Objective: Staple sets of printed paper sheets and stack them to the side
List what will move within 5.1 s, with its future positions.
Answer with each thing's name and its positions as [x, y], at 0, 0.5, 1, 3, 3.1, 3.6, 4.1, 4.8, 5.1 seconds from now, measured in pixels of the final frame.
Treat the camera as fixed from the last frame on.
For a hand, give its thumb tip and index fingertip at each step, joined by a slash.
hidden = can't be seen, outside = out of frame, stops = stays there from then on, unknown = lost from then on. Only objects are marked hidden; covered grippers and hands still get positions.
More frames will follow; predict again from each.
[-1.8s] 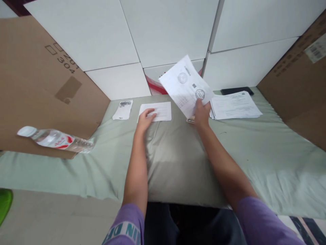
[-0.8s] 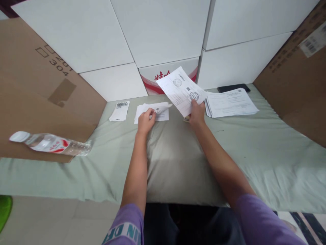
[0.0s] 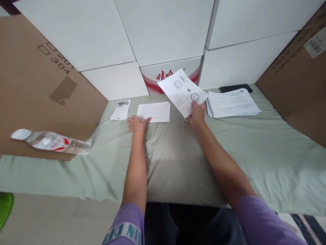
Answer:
stamped paper set: [182, 92] [182, 93] [182, 93] [157, 101] [157, 101] [175, 126] [174, 125] [172, 126] [171, 128]
left hand: [151, 118]/[138, 117] [150, 119]/[134, 118] [149, 121]/[135, 119] [139, 102]/[140, 95] [134, 103]/[138, 96] [149, 125]/[149, 124] [160, 129]/[156, 123] [160, 130]/[158, 125] [153, 129]/[154, 124]
right hand: [192, 100]/[193, 97] [192, 101]/[192, 97] [192, 101]/[193, 98] [169, 109]/[169, 103] [173, 106]/[172, 104] [189, 125]/[188, 121] [189, 127]/[188, 121] [188, 129]/[185, 124] [188, 131]/[185, 124]

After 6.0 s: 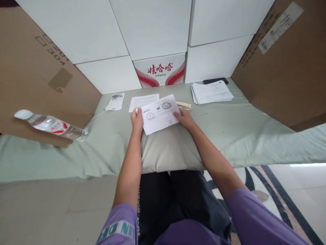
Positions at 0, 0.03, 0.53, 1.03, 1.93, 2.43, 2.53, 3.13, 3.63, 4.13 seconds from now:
left hand: [141, 107]/[143, 111] [141, 108]/[143, 112] [139, 109]/[141, 115] [135, 106]/[138, 107] unknown
right hand: [172, 113]/[171, 111] [172, 112]/[171, 111] [173, 112]/[173, 109] [172, 111]/[171, 107] [177, 105]/[174, 107] [174, 110]/[171, 110] [174, 110]/[171, 110] [174, 110]/[174, 109] [191, 102]/[190, 101] [186, 109]/[181, 103]

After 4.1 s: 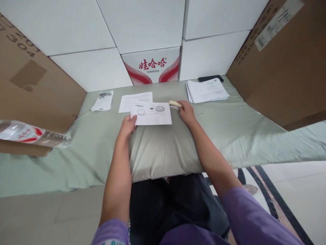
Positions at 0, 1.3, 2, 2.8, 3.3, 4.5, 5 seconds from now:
stamped paper set: [151, 114] [154, 116] [156, 117] [158, 119] [157, 118] [157, 117] [155, 116]
left hand: [137, 114]/[137, 119] [139, 117]/[142, 120] [142, 119]/[144, 123] [145, 125]/[147, 127] [145, 124]/[147, 126] [144, 123]/[145, 126] [142, 122]/[142, 125]
right hand: [181, 109]/[176, 102] [175, 95]/[172, 96] [170, 96]/[172, 100] [167, 97]/[172, 98] [167, 103]/[169, 103] [164, 97]/[168, 104] [166, 96]/[169, 101]

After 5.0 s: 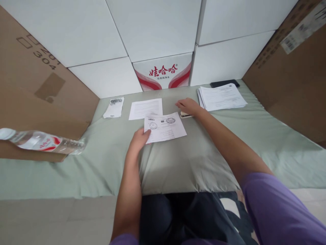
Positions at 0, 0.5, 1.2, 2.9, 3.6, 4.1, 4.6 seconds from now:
stamped paper set: [165, 127] [156, 123] [154, 108] [223, 95] stops
left hand: [151, 131]/[151, 134] [143, 127]/[143, 131] [143, 120]/[144, 121] [160, 129]/[159, 132] [155, 127]/[155, 132] [141, 120]/[143, 124] [157, 116]/[157, 109]
right hand: [176, 104]/[179, 108] [177, 103]/[180, 108] [173, 117]/[170, 119] [227, 107]/[226, 107] [181, 111]/[185, 115] [157, 123]/[158, 126] [163, 115]/[167, 120]

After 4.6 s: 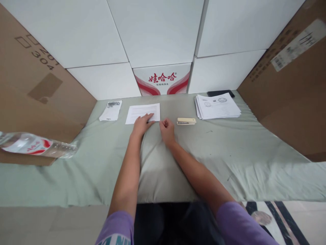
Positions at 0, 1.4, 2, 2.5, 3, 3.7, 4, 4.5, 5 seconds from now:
text-printed paper set: [143, 113] [142, 112] [119, 100] [153, 125] [171, 98] [170, 98] [174, 96] [172, 97] [170, 97]
left hand: [154, 121]/[154, 114] [142, 112]/[143, 114] [108, 100]/[104, 99] [161, 123]/[155, 127] [149, 121]/[145, 113] [136, 108]/[137, 112] [153, 123]/[148, 128] [140, 121]/[128, 117] [129, 113]/[127, 110]
right hand: [161, 121]/[164, 126] [160, 121]/[164, 126] [160, 121]/[164, 126] [160, 116]/[158, 121] [185, 108]/[183, 103] [184, 109]/[183, 104] [187, 108]/[188, 103] [186, 109]/[185, 104] [184, 109]/[184, 104]

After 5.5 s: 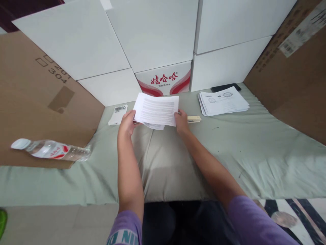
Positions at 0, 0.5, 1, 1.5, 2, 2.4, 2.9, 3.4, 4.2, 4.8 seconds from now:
text-printed paper set: [156, 110] [156, 111] [156, 114] [162, 126] [165, 127] [164, 126] [165, 131] [169, 132] [170, 133] [172, 134]
left hand: [137, 110]/[138, 111] [141, 116]/[142, 111] [145, 116]/[143, 112] [150, 125]/[148, 124] [155, 128]/[153, 125] [149, 124]/[151, 122] [149, 129]/[152, 130] [152, 130]/[155, 130] [153, 131]/[155, 131] [154, 132]/[157, 132]
right hand: [175, 113]/[173, 109] [166, 114]/[171, 107] [171, 108]/[171, 108] [181, 127]/[177, 126] [180, 127]/[178, 129] [179, 128]/[176, 128] [201, 116]/[199, 117] [200, 118]/[198, 117] stops

